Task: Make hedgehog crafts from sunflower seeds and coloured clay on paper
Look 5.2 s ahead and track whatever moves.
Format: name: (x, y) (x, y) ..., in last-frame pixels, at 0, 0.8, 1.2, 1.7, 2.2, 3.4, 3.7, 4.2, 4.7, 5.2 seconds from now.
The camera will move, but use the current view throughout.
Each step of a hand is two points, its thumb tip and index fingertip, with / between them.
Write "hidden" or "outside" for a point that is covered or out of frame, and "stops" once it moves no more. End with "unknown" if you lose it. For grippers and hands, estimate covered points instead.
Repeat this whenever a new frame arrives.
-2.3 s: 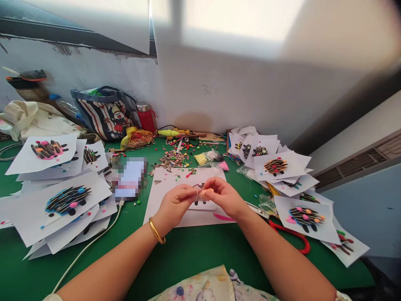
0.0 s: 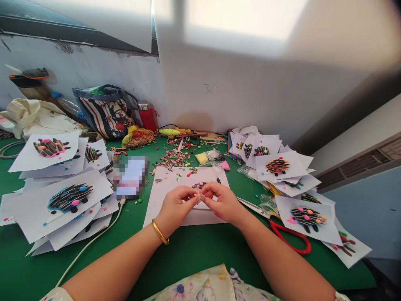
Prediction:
small clear plastic bag of orange clay: (201, 196) (203, 192) (205, 190) (204, 190) (205, 189) (203, 184) (203, 186) (204, 187) (204, 191) (204, 193)
left hand: (201, 196)/(199, 196) (199, 194)/(199, 190) (195, 191)/(199, 188) (193, 189)/(194, 190) (192, 190)/(199, 187) (183, 183)/(188, 182) (187, 188)/(190, 188) (193, 190)/(195, 191) (193, 191)/(195, 199) (190, 200)/(192, 199)
right hand: (202, 198)/(202, 197) (202, 198)/(203, 191) (203, 196)/(205, 189) (202, 197)/(203, 190) (202, 194)/(203, 186) (206, 187)/(203, 179) (206, 188)/(205, 185) (205, 188)/(209, 188) stops

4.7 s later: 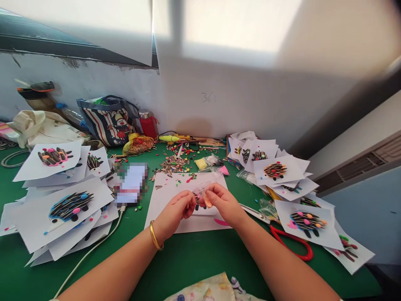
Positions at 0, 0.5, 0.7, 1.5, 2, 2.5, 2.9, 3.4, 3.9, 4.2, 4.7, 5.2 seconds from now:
small clear plastic bag of orange clay: (204, 197) (204, 199) (202, 201) (204, 217) (204, 221) (203, 219) (203, 219) (224, 197) (240, 179) stops
small piece of orange clay: hidden hidden hidden hidden hidden hidden hidden (187, 200) (190, 205) (187, 204) (193, 198) (195, 200)
left hand: (193, 197)/(194, 205) (190, 206)/(192, 205) (194, 199)/(192, 206) (199, 204)/(193, 212) (200, 204)/(194, 213) (198, 205)/(192, 213) (199, 202)/(193, 210) (183, 184)/(200, 189) (184, 186)/(206, 193) (179, 185)/(204, 192) (192, 192)/(203, 200) (201, 201)/(203, 210)
right hand: (207, 191)/(208, 196) (206, 192)/(207, 196) (204, 195)/(206, 199) (201, 203)/(204, 204) (200, 207)/(202, 207) (203, 204)/(207, 205) (202, 202)/(206, 204) (231, 182)/(225, 176) (205, 195)/(200, 195) (191, 205)/(185, 204) (200, 200)/(195, 198) (199, 208)/(192, 199)

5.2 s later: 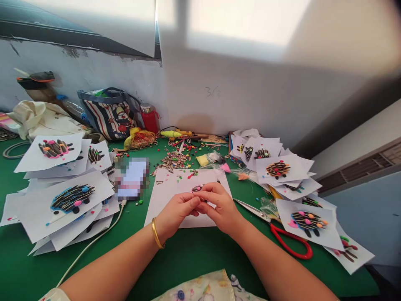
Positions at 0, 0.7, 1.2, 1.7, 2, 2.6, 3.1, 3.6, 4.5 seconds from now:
right hand: (200, 204)/(194, 195) (201, 203)/(198, 202) (200, 203)/(198, 201) (200, 205)/(196, 202) (202, 203)/(195, 196) (198, 206)/(190, 199) (202, 203)/(195, 198) stops

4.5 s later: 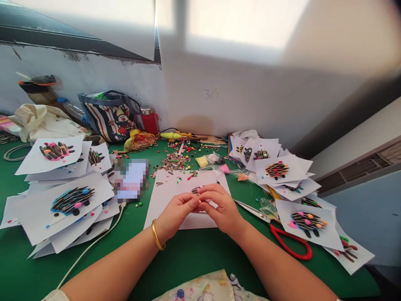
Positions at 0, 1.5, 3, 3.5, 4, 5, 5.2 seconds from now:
small piece of orange clay: (199, 201) (199, 201) (191, 194) hidden hidden (198, 198) (198, 198)
left hand: (201, 198)/(204, 204) (201, 198)/(204, 205) (189, 188)/(197, 197) (199, 196)/(204, 202) (200, 196)/(202, 201) stops
right hand: (200, 204)/(195, 200) (201, 204)/(196, 201) (194, 195)/(190, 194) (199, 200)/(195, 199) (200, 198)/(196, 198) stops

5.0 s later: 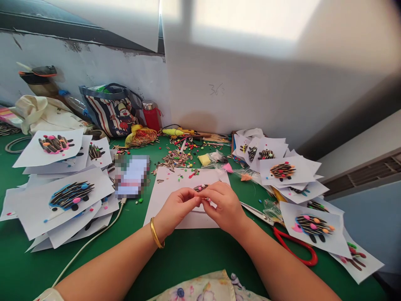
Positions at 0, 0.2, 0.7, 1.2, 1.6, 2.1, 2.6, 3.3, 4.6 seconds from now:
small piece of orange clay: (200, 197) (201, 197) (203, 192) (205, 198) (204, 194) hidden hidden hidden (178, 207)
left hand: (203, 198)/(202, 199) (203, 198)/(202, 199) (202, 194)/(204, 190) (198, 190)/(197, 200) (197, 189)/(198, 194) (192, 187)/(196, 194) (180, 181)/(181, 187) (180, 182)/(182, 183) (180, 180)/(184, 183)
right hand: (204, 198)/(198, 196) (205, 198)/(200, 198) (209, 192)/(203, 189) (203, 196)/(206, 200) (205, 194)/(203, 194) (188, 219)/(189, 218) (179, 224)/(175, 207) (176, 238)/(174, 205) (178, 231)/(176, 208)

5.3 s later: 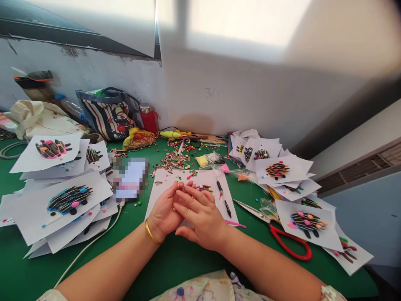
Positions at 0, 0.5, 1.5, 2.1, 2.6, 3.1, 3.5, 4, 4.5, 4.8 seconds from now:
small piece of orange clay: hidden hidden hidden hidden hidden (179, 214) (214, 180) (218, 185) (214, 190) (213, 189)
left hand: (180, 183)/(182, 185) (180, 183)/(182, 185) (180, 183)/(183, 185) (181, 183)/(183, 185) (180, 183)/(182, 186) (185, 187)/(190, 189) (182, 184)/(182, 177) (183, 184)/(182, 180) (185, 184)/(185, 182) (184, 182)/(186, 187)
right hand: (175, 235)/(174, 207) (175, 236)/(173, 210) (176, 237)/(173, 213) (177, 234)/(173, 211) (176, 233)/(173, 211) (181, 212)/(180, 212) (216, 181)/(213, 180) (220, 186)/(219, 186) (216, 191)/(215, 193) (215, 190)/(212, 189)

